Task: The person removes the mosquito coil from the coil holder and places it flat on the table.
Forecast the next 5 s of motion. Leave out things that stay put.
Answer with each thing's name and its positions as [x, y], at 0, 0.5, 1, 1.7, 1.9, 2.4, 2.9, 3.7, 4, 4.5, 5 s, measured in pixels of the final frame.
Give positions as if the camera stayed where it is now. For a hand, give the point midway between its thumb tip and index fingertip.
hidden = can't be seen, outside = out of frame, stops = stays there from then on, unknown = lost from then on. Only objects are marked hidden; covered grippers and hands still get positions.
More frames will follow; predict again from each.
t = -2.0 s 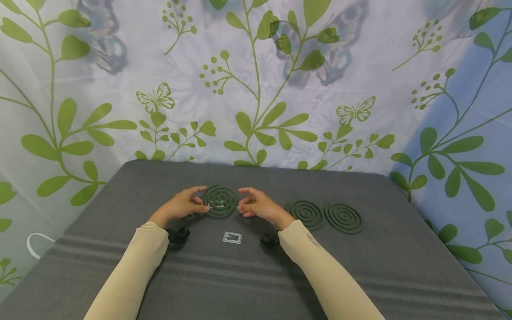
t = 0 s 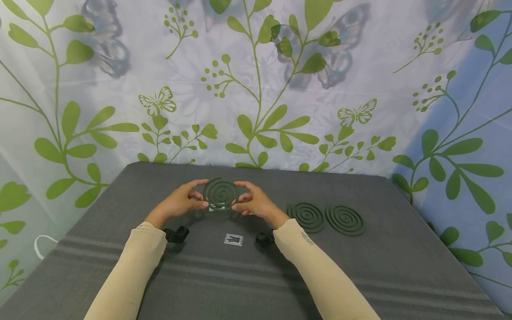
green spiral mosquito coil: [220, 193] [224, 193] [229, 198] [246, 204] [253, 207] [266, 212] [278, 220] [295, 233] [299, 237] [306, 242] [309, 248]
left hand: [211, 193] [214, 190] [220, 195] [236, 201] [243, 203] [256, 210] [268, 217] [283, 229] [288, 232] [297, 237] [299, 242]
right hand: [236, 195] [240, 194] [246, 198] [263, 205] [269, 208] [283, 213] [295, 220] [311, 231] [315, 234] [323, 239] [325, 243]

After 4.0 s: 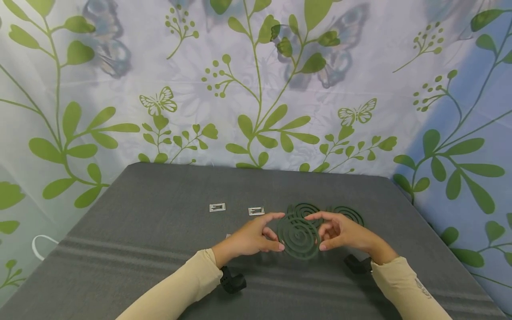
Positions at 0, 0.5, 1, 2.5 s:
green spiral mosquito coil: [299, 236] [307, 242] [309, 247] [310, 253]
left hand: [288, 231] [297, 236] [299, 241] [298, 245]
right hand: [316, 234] [323, 238] stops

